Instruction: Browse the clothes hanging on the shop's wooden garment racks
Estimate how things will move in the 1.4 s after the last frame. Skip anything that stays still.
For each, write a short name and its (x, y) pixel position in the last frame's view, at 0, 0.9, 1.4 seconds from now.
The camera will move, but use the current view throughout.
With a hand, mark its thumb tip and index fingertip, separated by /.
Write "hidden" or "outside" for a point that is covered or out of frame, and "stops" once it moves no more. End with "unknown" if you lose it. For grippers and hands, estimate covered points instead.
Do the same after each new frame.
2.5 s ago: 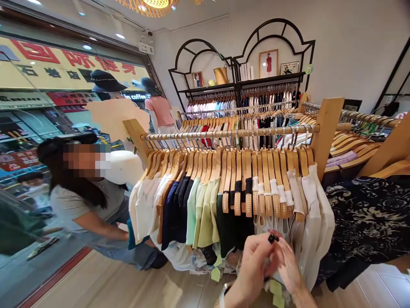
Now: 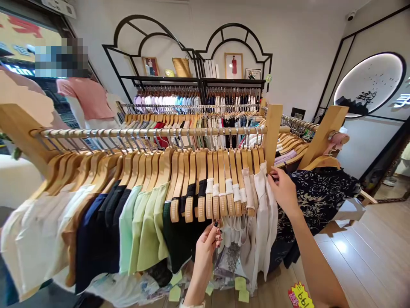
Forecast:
left hand: (218, 226)/(217, 227) (232, 245)/(234, 242) (229, 251)/(230, 249)
right hand: (269, 178)/(269, 171) (263, 157)/(266, 155) (250, 141)/(248, 121)

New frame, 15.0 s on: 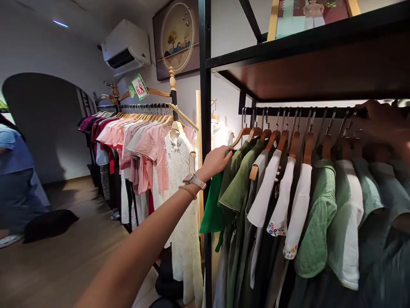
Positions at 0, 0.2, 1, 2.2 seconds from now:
white floral-trim top on wooden hanger: (282, 198) (282, 198) (282, 198) (285, 206)
left hand: (231, 152)/(234, 150) (238, 153)/(236, 149) (268, 157)/(267, 156) (322, 170)/(318, 160)
right hand: (349, 114)/(357, 110) (350, 118)/(357, 109) (350, 119)/(357, 107) (373, 187)/(367, 178)

